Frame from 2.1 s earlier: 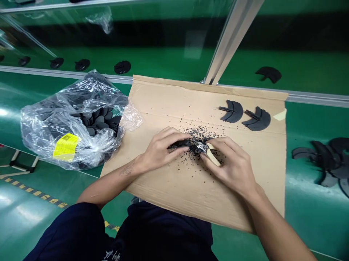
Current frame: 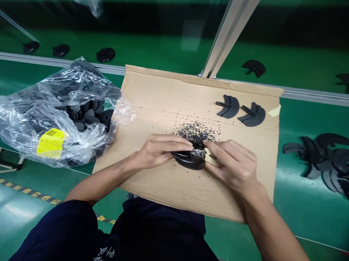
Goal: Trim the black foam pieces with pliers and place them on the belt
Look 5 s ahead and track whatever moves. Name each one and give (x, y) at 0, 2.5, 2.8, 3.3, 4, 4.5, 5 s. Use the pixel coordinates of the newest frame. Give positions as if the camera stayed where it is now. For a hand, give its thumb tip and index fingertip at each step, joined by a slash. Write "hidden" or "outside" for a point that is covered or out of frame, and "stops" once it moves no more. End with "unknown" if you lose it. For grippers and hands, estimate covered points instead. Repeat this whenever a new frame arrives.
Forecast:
cream-handled cutting pliers: (206, 156) hidden (211, 145) (201, 157) (261, 149) (231, 133) (232, 138)
black assembled oval piece: (189, 159) (130, 34) (147, 48) (134, 51) stops
black crescent piece with stem: (254, 67) (254, 67) (254, 67) (259, 59) (221, 137) (207, 131) (208, 140)
black flat oval piece: hidden hidden hidden hidden hidden (100, 110) (150, 110)
left hand: (183, 150)/(195, 148) (140, 38)/(140, 37) (155, 45)/(153, 40) (256, 76)/(255, 77) (223, 133)/(226, 135) (89, 107)/(97, 110) (142, 102)/(139, 105)

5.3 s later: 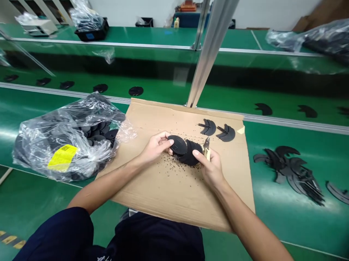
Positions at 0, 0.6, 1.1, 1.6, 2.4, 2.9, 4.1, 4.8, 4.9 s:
cream-handled cutting pliers: (207, 151) (202, 152) (201, 153) (201, 155) (194, 166) (193, 170) (193, 168) (197, 160) (196, 158)
black crescent piece with stem: (191, 153) (188, 151) (187, 152) (186, 153) (181, 157) (177, 159) (177, 159) (175, 152) (173, 152)
black flat oval piece: (177, 145) (176, 150) (177, 150) (178, 150) (175, 157) (173, 161) (173, 160) (170, 155) (168, 156)
left hand: (177, 140)/(172, 140) (176, 148)/(172, 142) (177, 152)/(175, 147) (179, 151)/(180, 144) (178, 160)/(182, 151) (179, 165)/(184, 154) (179, 162)/(182, 156) (176, 159)/(180, 149) (176, 159)/(179, 149)
right hand: (192, 148)/(199, 155) (188, 149)/(189, 149) (187, 151)/(187, 150) (185, 151)/(187, 152) (186, 160)/(183, 159) (184, 163)/(181, 161) (182, 164)/(180, 163) (184, 157)/(184, 153) (185, 156)/(184, 152)

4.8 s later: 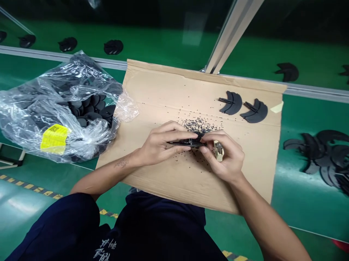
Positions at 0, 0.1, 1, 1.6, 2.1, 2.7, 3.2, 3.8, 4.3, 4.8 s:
cream-handled cutting pliers: (219, 150) (217, 147) (204, 149) (207, 141) (199, 163) (208, 145) (209, 145) (207, 148) (210, 140) (206, 140)
black crescent piece with stem: (191, 143) (189, 142) (186, 146) (182, 139) (189, 145) (191, 143) (192, 146) (193, 149) (175, 111) (164, 58)
black flat oval piece: (183, 143) (180, 143) (182, 146) (179, 138) (187, 145) (189, 143) (191, 146) (191, 150) (175, 111) (163, 57)
left hand: (191, 148)/(198, 136) (191, 149)/(196, 136) (190, 152)/(195, 143) (191, 144)/(194, 134) (184, 139)/(194, 138) (184, 143)/(195, 138) (184, 142)/(197, 139) (185, 146)/(198, 144) (167, 99)/(178, 98) (171, 54)/(169, 47)
right hand: (200, 145)/(201, 140) (201, 143)/(200, 138) (205, 142)/(198, 143) (205, 140)/(200, 135) (199, 150)/(193, 148) (206, 140)/(200, 136) (211, 139)/(203, 134) (209, 139)/(203, 138) (210, 137)/(206, 131) (210, 140)/(207, 134)

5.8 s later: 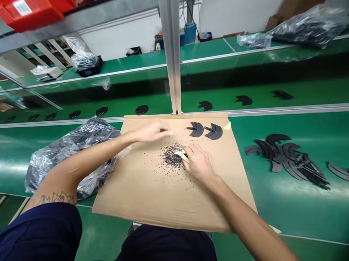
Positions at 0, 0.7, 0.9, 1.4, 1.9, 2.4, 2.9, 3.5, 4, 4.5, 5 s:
cream-handled cutting pliers: (182, 155) (181, 158) (180, 159) (180, 166) (182, 153) (188, 150) (192, 155) (185, 153) (185, 154) (184, 157) (185, 158)
black crescent piece with stem: (206, 105) (205, 107) (206, 106) (169, 157) (173, 153) (178, 151) (184, 157) (176, 156) (175, 156) (175, 157) (172, 159)
black flat oval piece: hidden hidden hidden hidden (111, 143) hidden hidden (165, 155) (167, 156) (166, 156) (165, 159)
left hand: (171, 129)/(166, 134) (207, 108)/(205, 104) (207, 107)/(204, 104) (161, 155)/(163, 158) (106, 145)/(109, 141) (149, 176)/(152, 188) unknown
right hand: (185, 155)/(182, 151) (184, 159)/(183, 155) (183, 160)/(182, 157) (180, 159)/(171, 158) (169, 152)/(176, 153) (172, 150)/(185, 156) (176, 150)/(183, 154) (170, 153)/(178, 157) (170, 153)/(178, 157) (169, 155)/(177, 158) (171, 160)/(173, 154)

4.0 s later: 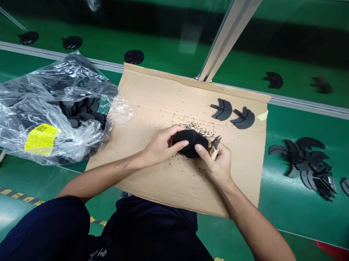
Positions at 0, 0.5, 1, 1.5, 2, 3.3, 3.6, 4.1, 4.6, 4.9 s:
cream-handled cutting pliers: (215, 148) (213, 151) (212, 152) (209, 162) (209, 163) (209, 158) (205, 160) (207, 153) (199, 150) (200, 150)
black crescent piece with stem: (197, 144) (196, 146) (192, 147) (188, 151) (188, 154) (183, 154) (182, 162) (184, 145) (181, 146) (183, 147)
black flat oval piece: (184, 141) (184, 142) (183, 146) (180, 148) (179, 151) (178, 156) (177, 166) (178, 145) (177, 146) (179, 148)
left hand: (188, 141)/(187, 133) (190, 141)/(187, 140) (188, 147)/(188, 143) (192, 156)/(194, 143) (190, 159)/(195, 146) (188, 151)/(192, 153) (188, 161)/(186, 159) (189, 151)/(191, 141) (186, 153)/(193, 141) (186, 155)/(193, 145)
right hand: (194, 142)/(201, 147) (193, 144)/(199, 147) (191, 149)/(195, 142) (194, 153)/(194, 153) (192, 154)/(193, 155) (190, 155)/(191, 154) (187, 161)/(189, 159) (194, 147)/(193, 146) (195, 145)/(192, 143) (199, 146)/(193, 145)

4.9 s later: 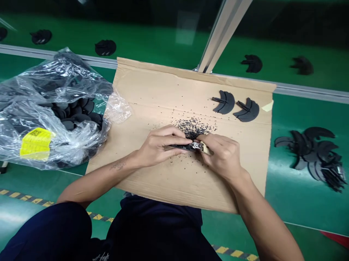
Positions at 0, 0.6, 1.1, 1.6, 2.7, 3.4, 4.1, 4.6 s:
cream-handled cutting pliers: (202, 147) (203, 141) (199, 157) (205, 145) (203, 142) (201, 142) (195, 148) (213, 155)
black crescent piece with stem: (184, 146) (181, 138) (187, 144) (189, 147) (185, 142) (172, 53) (165, 52) (165, 52)
black flat oval piece: (180, 146) (177, 138) (185, 144) (186, 147) (182, 143) (171, 53) (164, 52) (164, 52)
black crescent piece with stem: (252, 63) (252, 63) (252, 63) (252, 63) (252, 63) (252, 63) (279, 63) hidden
left hand: (188, 153)/(195, 142) (187, 140)/(187, 132) (180, 141)/(189, 138) (180, 143)/(193, 141) (183, 145)/(194, 136) (179, 44)/(177, 44) (259, 66)/(256, 58) (208, 133)/(212, 134)
right hand: (201, 143)/(194, 142) (201, 139)/(197, 135) (196, 147)/(192, 147) (203, 141)/(197, 138) (204, 138)/(199, 133) (203, 142)/(201, 138) (197, 149)/(197, 143) (220, 146)/(209, 140)

